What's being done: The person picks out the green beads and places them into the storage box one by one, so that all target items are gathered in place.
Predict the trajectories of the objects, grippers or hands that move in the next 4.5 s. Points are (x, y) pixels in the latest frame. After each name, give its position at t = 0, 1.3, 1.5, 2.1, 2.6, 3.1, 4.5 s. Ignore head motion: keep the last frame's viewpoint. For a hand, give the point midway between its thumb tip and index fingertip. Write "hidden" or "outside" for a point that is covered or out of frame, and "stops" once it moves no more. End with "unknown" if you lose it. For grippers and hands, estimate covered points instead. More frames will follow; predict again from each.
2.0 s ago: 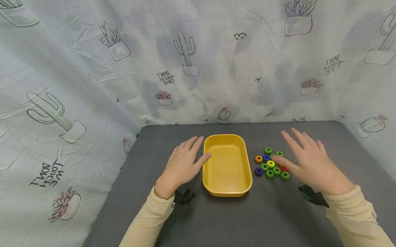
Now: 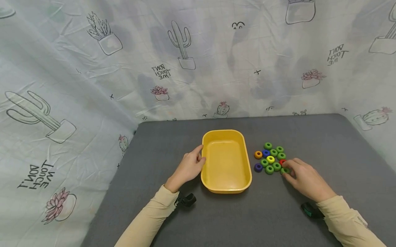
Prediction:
green bead: (285, 171) (245, 146) (234, 142) (217, 141) (212, 146) (210, 149) (211, 151)
right hand: (282, 173) (242, 149) (230, 146) (213, 143) (207, 149) (208, 151) (239, 144)

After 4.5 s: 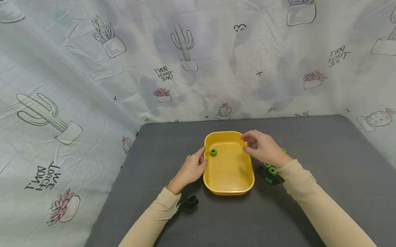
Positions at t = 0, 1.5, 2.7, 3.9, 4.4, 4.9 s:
green bead: (283, 150) (283, 150) (283, 150) (282, 148) (279, 145) (274, 144)
right hand: (242, 145) (281, 143) (279, 150) (279, 148) (277, 146) (272, 145)

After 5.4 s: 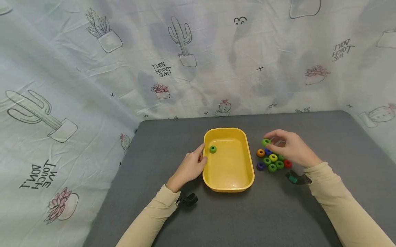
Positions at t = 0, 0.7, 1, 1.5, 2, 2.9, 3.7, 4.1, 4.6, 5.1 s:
green bead: (266, 142) (236, 137) (227, 136) (221, 141) (219, 145) (219, 147) stops
right hand: (263, 143) (234, 138) (224, 136) (218, 142) (217, 146) (217, 149) (222, 138) (233, 140) (249, 137) (262, 135)

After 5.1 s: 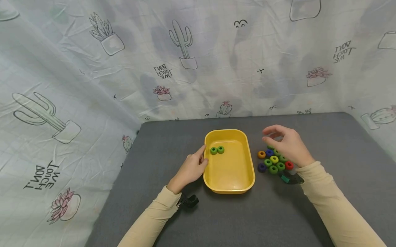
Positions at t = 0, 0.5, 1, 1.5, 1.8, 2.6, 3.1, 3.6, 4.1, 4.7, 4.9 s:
green bead: (271, 147) (271, 147) (271, 147) (271, 147) (271, 145) (271, 146) (271, 141) (263, 138) (245, 140) (224, 142) (221, 142)
right hand: (262, 137) (269, 134) (271, 138) (269, 143) (269, 144) (269, 146) (269, 141) (261, 138) (243, 140) (221, 143) (218, 143)

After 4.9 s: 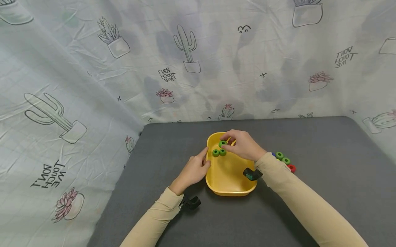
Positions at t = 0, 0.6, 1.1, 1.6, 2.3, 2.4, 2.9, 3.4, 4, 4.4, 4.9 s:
green bead: (223, 144) (217, 150) (215, 154) (215, 157) stops
right hand: (220, 145) (213, 153) (212, 157) (212, 156) (219, 146) (221, 145) (236, 144) (255, 143) (273, 146) (276, 149) (276, 152)

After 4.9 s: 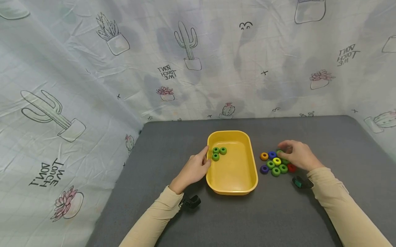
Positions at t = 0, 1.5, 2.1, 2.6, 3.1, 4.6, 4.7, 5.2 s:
green bead: (280, 153) (274, 145) (263, 147) (247, 146) (234, 145) (223, 153) stops
right hand: (277, 151) (271, 146) (260, 148) (245, 147) (232, 148) (219, 156) stops

